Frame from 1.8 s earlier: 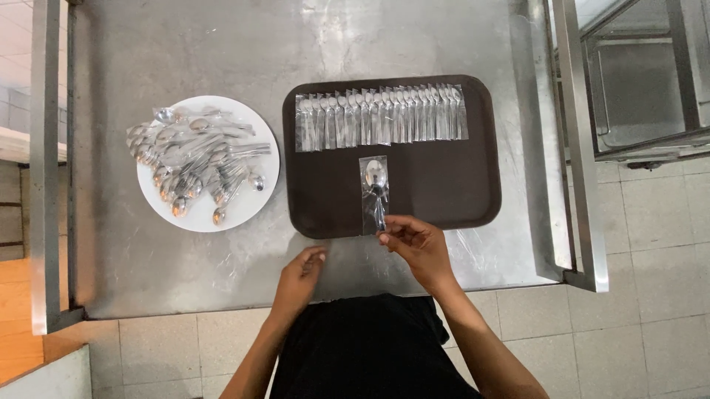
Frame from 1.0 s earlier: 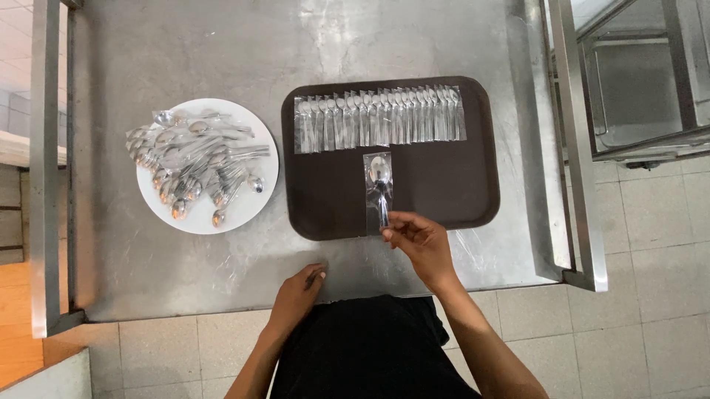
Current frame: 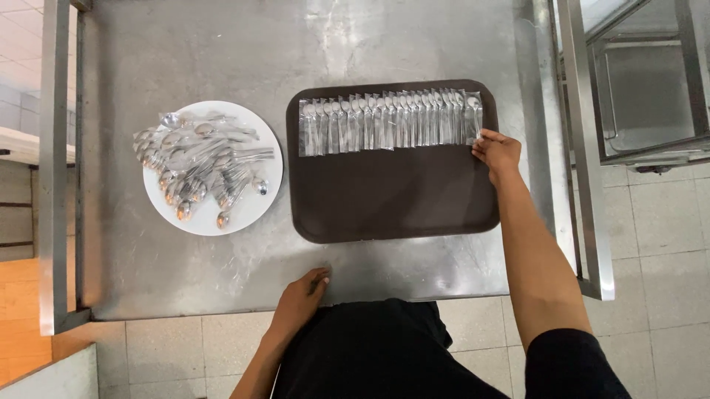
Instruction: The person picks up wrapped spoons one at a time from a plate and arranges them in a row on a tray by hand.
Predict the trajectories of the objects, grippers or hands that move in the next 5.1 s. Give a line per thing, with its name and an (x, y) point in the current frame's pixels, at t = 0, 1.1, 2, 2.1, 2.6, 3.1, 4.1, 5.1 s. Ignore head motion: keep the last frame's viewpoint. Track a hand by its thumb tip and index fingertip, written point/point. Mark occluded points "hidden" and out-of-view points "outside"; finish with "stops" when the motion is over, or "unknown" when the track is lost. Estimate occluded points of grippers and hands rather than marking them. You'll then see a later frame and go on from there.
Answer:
plastic-wrapped metal spoon: (229, 205) (229, 205) (229, 205) (229, 205) (230, 204) (229, 207) (351, 252) (373, 227)
left hand: (326, 280)/(328, 269) (325, 278)/(328, 268) (309, 263)/(315, 254) (286, 249)/(290, 237) (233, 214)/(226, 207) (233, 216)/(223, 213) (336, 242)/(349, 245) (317, 221)/(345, 221)
right hand: (479, 140)/(481, 132) (477, 138)/(473, 128) (475, 151)/(477, 141) (468, 163)/(469, 152) (423, 224)/(421, 211) (408, 224)/(403, 212) (373, 255)/(366, 246) (417, 215)/(404, 206)

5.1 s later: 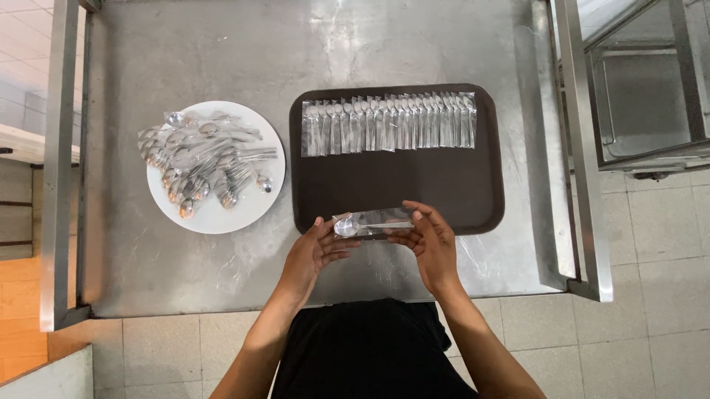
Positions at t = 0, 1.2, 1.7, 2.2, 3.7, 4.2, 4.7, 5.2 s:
left hand: (318, 217)/(346, 219) (337, 229)/(342, 211) (332, 233)/(334, 210) (339, 241)/(349, 227) (314, 216)/(343, 228) (322, 218)/(347, 229) (323, 212)/(356, 218) (338, 196)/(365, 199)
right hand: (417, 213)/(404, 205) (404, 229)/(399, 206) (383, 235)/(381, 226) (387, 229)/(384, 221) (418, 210)/(397, 199) (394, 224)/(396, 203) (385, 226)/(386, 218) (371, 238)/(368, 237)

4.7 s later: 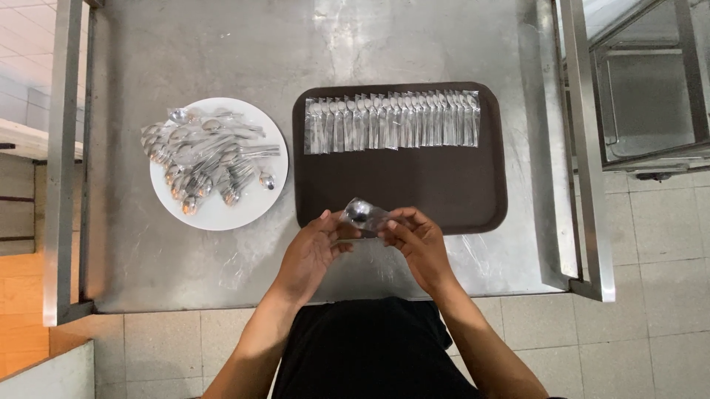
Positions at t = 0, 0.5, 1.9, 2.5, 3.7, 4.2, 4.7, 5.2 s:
plastic-wrapped metal spoon: (369, 218) (369, 215) (365, 218) (361, 211) (380, 199) (465, 142) (485, 123) (481, 120)
left hand: (327, 209)/(359, 216) (342, 194)/(369, 197) (338, 196)/(365, 198) (332, 192)/(359, 192) (300, 260)/(306, 254) stops
right hand: (388, 224)/(390, 216) (375, 236)/(371, 235) (379, 235)/(368, 238) (367, 249)/(366, 234) (384, 232)/(382, 219) (465, 170)/(463, 159) (491, 137)/(490, 132) (490, 137)/(490, 129)

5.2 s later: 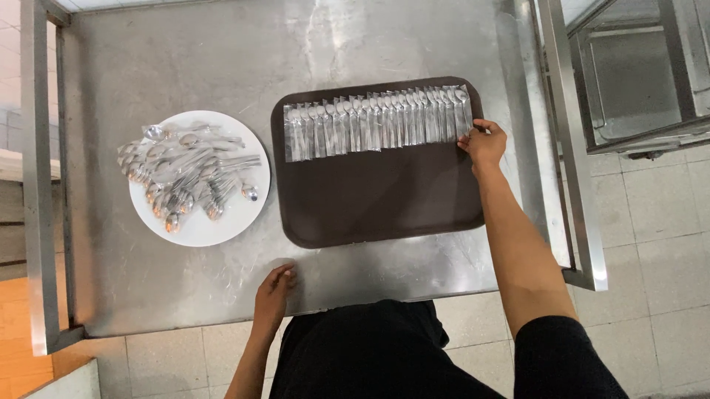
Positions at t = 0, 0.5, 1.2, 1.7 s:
left hand: (286, 272)/(294, 265) (286, 271)/(295, 263) (288, 271)/(293, 263) (230, 239)/(232, 232)
right hand: (474, 131)/(473, 123) (464, 143)/(463, 127) (451, 146)/(461, 129) (419, 169)/(422, 146)

